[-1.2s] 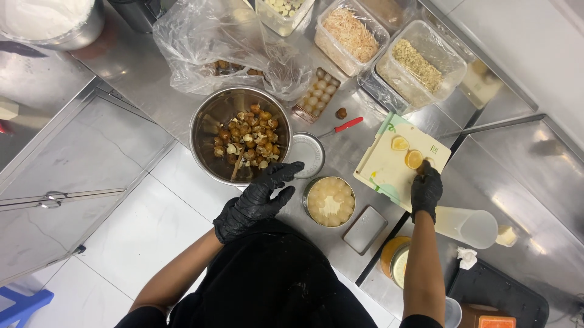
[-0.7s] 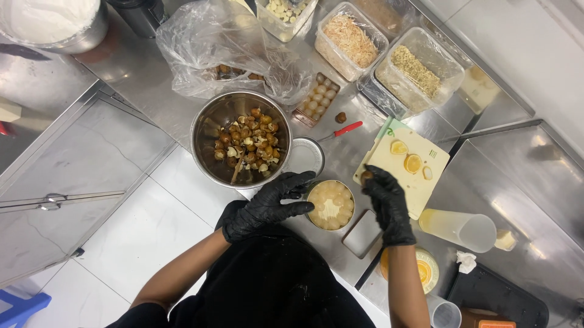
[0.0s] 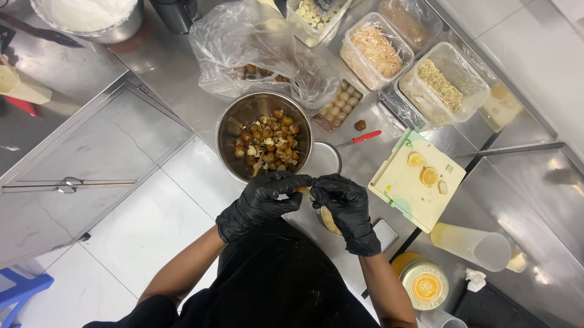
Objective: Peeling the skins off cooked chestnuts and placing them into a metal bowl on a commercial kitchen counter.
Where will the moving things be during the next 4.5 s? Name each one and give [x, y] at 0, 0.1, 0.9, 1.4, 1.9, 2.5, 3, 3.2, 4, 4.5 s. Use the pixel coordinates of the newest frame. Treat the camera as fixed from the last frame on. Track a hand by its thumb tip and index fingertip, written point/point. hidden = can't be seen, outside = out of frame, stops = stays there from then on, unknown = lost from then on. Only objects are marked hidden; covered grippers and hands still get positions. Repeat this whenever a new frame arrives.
small round brown-skinned fruit: [303, 190] [300, 186] [304, 180] [288, 170] [288, 168] hidden hidden hidden hidden hidden
small round brown-skinned fruit: [360, 125] [360, 125] [360, 125] [360, 125] [360, 125] [360, 125] [360, 125] [360, 125] [313, 172] [306, 186]
left hand: [297, 200]/[308, 181] [298, 194]/[306, 178] [292, 188]/[299, 172] [283, 171]/[291, 160] [283, 172]/[287, 156] [308, 193]/[317, 168] [305, 191]/[311, 165] [304, 187]/[308, 163] [311, 183]/[315, 162] [301, 198]/[308, 180]
right hand: [315, 196]/[316, 185] [313, 192]/[314, 183] [306, 183]/[304, 176] [305, 173]/[309, 165] [305, 173]/[305, 152] [341, 227]/[343, 209] [346, 208]/[346, 198] [363, 155]/[366, 143] [315, 176]/[312, 163] [312, 193]/[313, 183]

